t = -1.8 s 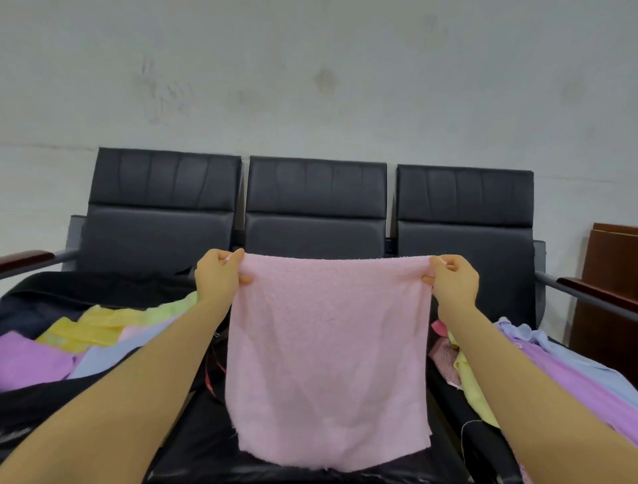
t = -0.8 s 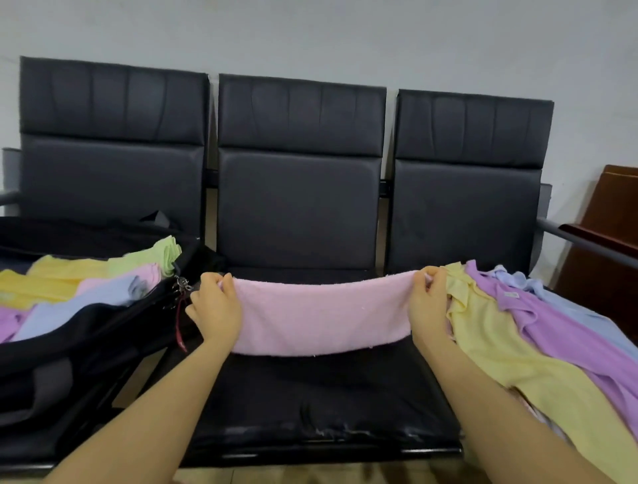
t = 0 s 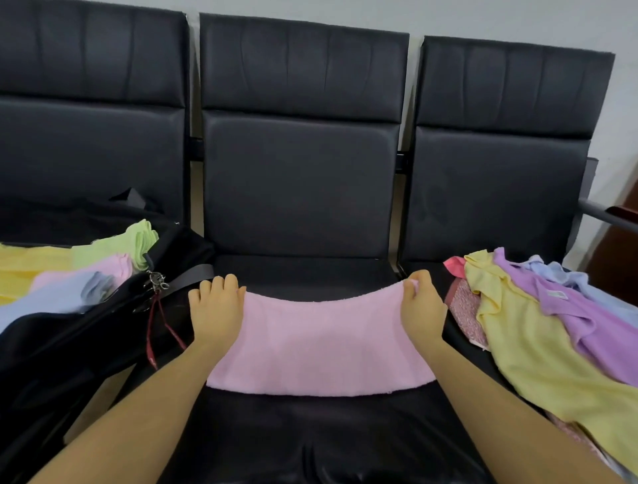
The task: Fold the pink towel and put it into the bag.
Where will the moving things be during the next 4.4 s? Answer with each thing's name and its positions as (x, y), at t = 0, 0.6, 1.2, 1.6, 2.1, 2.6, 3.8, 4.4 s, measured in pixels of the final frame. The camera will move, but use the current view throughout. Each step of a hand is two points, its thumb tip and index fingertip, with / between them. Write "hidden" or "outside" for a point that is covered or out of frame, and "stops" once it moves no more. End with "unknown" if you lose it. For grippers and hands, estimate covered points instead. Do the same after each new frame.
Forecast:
pink towel: (324, 346) (326, 349) (323, 379) (315, 378) (278, 377) (328, 381) (310, 356) (306, 356)
left hand: (234, 302)/(227, 303) (301, 347)/(297, 324) (276, 361)/(269, 341) (241, 353)/(239, 333) (244, 326)/(247, 303) (316, 311)/(315, 296) (289, 345)/(292, 333) (300, 393)/(314, 381)
right hand: (412, 281)/(408, 284) (351, 346)/(353, 318) (360, 378)/(360, 357) (352, 369)/(345, 347) (290, 376)/(290, 349) (361, 360)/(360, 348) (328, 341)/(321, 349) (327, 361)/(322, 362)

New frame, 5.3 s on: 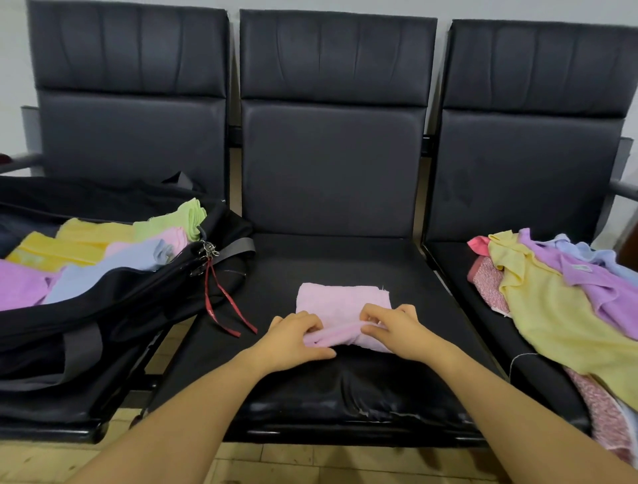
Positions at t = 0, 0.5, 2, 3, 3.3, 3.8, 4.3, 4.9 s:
pink towel: (344, 315) (349, 313) (333, 296) (154, 221) (148, 230) (159, 238) (165, 241) (147, 236)
left hand: (332, 346)/(320, 336) (318, 311)/(317, 309) (297, 272)/(287, 267) (93, 200)/(86, 203) (93, 207)/(88, 207) (122, 216)/(126, 220) (145, 239)/(140, 229) (237, 228)/(235, 209)
right hand: (362, 326)/(360, 327) (380, 327)/(380, 324) (361, 282)/(380, 280) (164, 194)/(182, 189) (154, 209)/(170, 202) (161, 226)/(181, 212) (168, 232)/(169, 218) (281, 240)/(282, 220)

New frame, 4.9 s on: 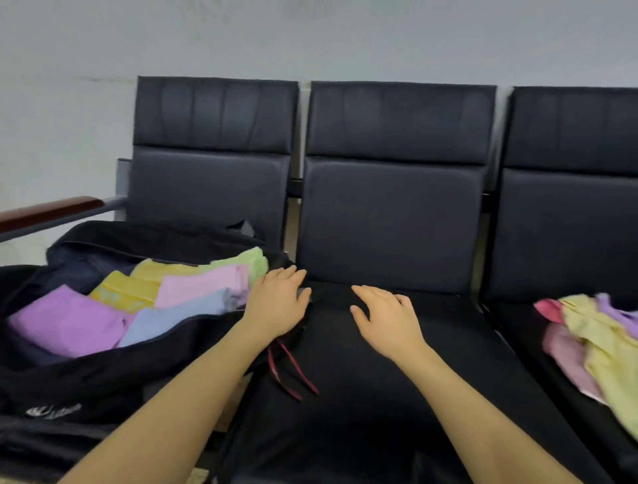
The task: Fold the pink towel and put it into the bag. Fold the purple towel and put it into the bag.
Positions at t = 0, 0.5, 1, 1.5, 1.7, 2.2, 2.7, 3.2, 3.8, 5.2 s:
purple towel: (620, 315) (620, 315) (620, 315) outside outside outside outside (497, 400) (487, 406) (485, 407)
left hand: (309, 285)/(305, 264) (564, 358)/(551, 332) outside outside outside outside (534, 330)/(528, 352) (373, 323)/(373, 337) (427, 421)/(422, 434) (368, 365)/(369, 370)
right hand: (353, 301)/(351, 279) (636, 383)/(627, 367) outside outside outside outside outside/(636, 374) (443, 331)/(441, 338) (457, 434)/(461, 406) (425, 397)/(416, 387)

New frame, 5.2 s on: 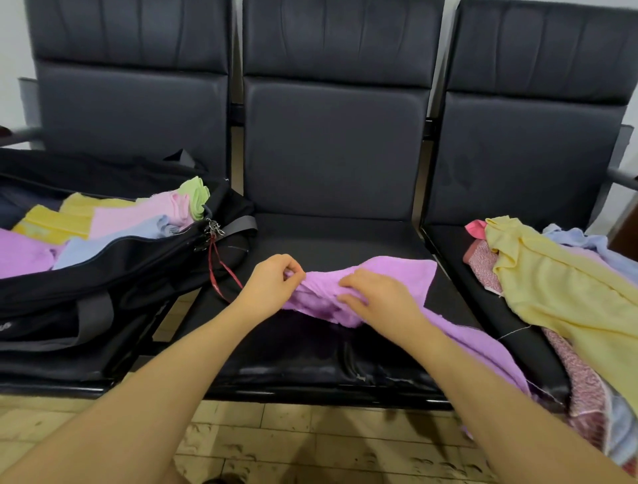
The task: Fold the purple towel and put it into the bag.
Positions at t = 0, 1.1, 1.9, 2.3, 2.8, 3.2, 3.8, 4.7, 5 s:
purple towel: (399, 299) (395, 315) (394, 282) (376, 252) (363, 286) (354, 288) (357, 217) (368, 222) (365, 230)
left hand: (299, 273)/(300, 277) (295, 292)/(297, 294) (289, 172)/(297, 160) (325, 22)/(330, 20) (313, 109)/(320, 133) (334, 154)/(333, 156) (254, 44)/(246, 23) (241, 57)/(234, 30) (235, 65)/(243, 53)
right hand: (342, 291)/(340, 287) (401, 273)/(399, 284) (415, 176)/(409, 162) (451, 73)/(449, 56) (376, 135)/(374, 133) (388, 133)/(379, 140) (532, 2)/(504, 14) (576, 72)/(574, 60) (566, 80)/(571, 67)

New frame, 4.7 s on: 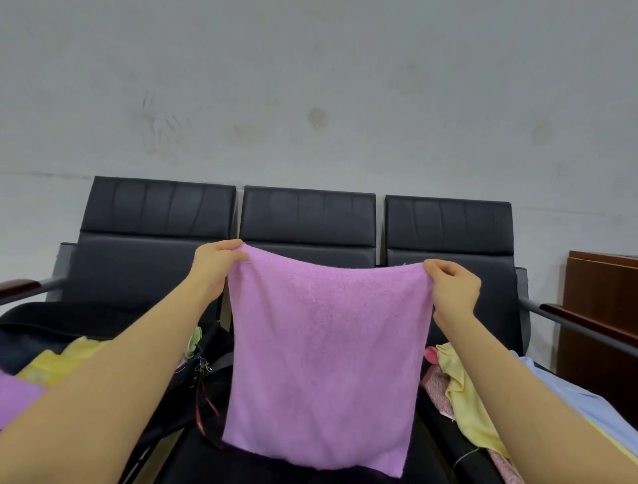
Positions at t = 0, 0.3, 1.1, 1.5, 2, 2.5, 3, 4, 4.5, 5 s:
purple towel: (325, 359) (323, 365) (331, 365) (336, 346) (330, 363) (336, 370) (337, 382) (328, 304) (329, 407) (327, 408)
left hand: (245, 258)/(241, 242) (241, 262)/(246, 254) (240, 251)/(240, 239) (241, 237)/(245, 238) (235, 231)/(232, 238) (232, 247)/(228, 258) (225, 240)/(220, 265) (249, 269)/(252, 282) (247, 358)/(245, 378) (258, 355)/(250, 366)
right hand: (428, 269)/(425, 264) (426, 271)/(426, 265) (429, 268)/(431, 255) (441, 247)/(435, 246) (447, 253)/(446, 245) (448, 256)/(446, 261) (458, 252)/(457, 268) (413, 274)/(408, 288) (416, 356)/(411, 371) (390, 349)/(389, 362)

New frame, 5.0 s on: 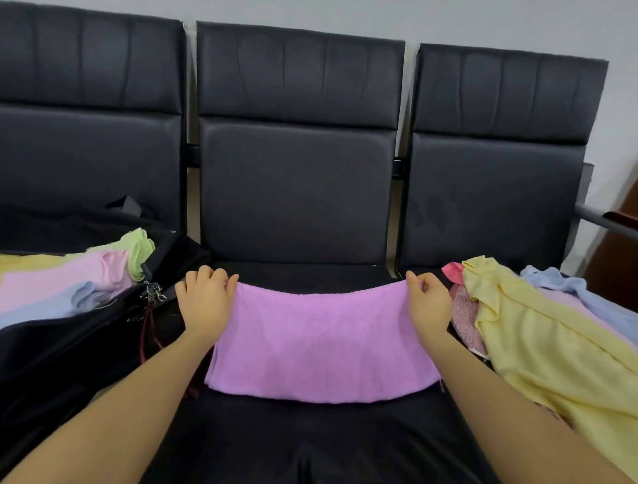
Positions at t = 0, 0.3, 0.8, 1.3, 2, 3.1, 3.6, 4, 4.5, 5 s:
purple towel: (323, 345) (317, 345) (318, 357) (312, 378) (281, 378) (329, 378) stops
left hand: (230, 278)/(220, 291) (240, 285)/(237, 280) (288, 343)/(284, 314) (239, 376)/(238, 343) (241, 310)/(241, 284) (296, 327)/(295, 309) (292, 330)/(294, 311) (293, 332)/(294, 310) (310, 343)/(322, 328) (319, 345)/(319, 336)
right hand: (413, 273)/(410, 290) (385, 272)/(390, 281) (346, 343)/(347, 313) (352, 360)/(349, 337) (286, 376)/(289, 348) (361, 333)/(360, 333) (368, 339)/(373, 337) (355, 346)/(355, 345) (365, 341)/(377, 336) (370, 327)/(365, 315)

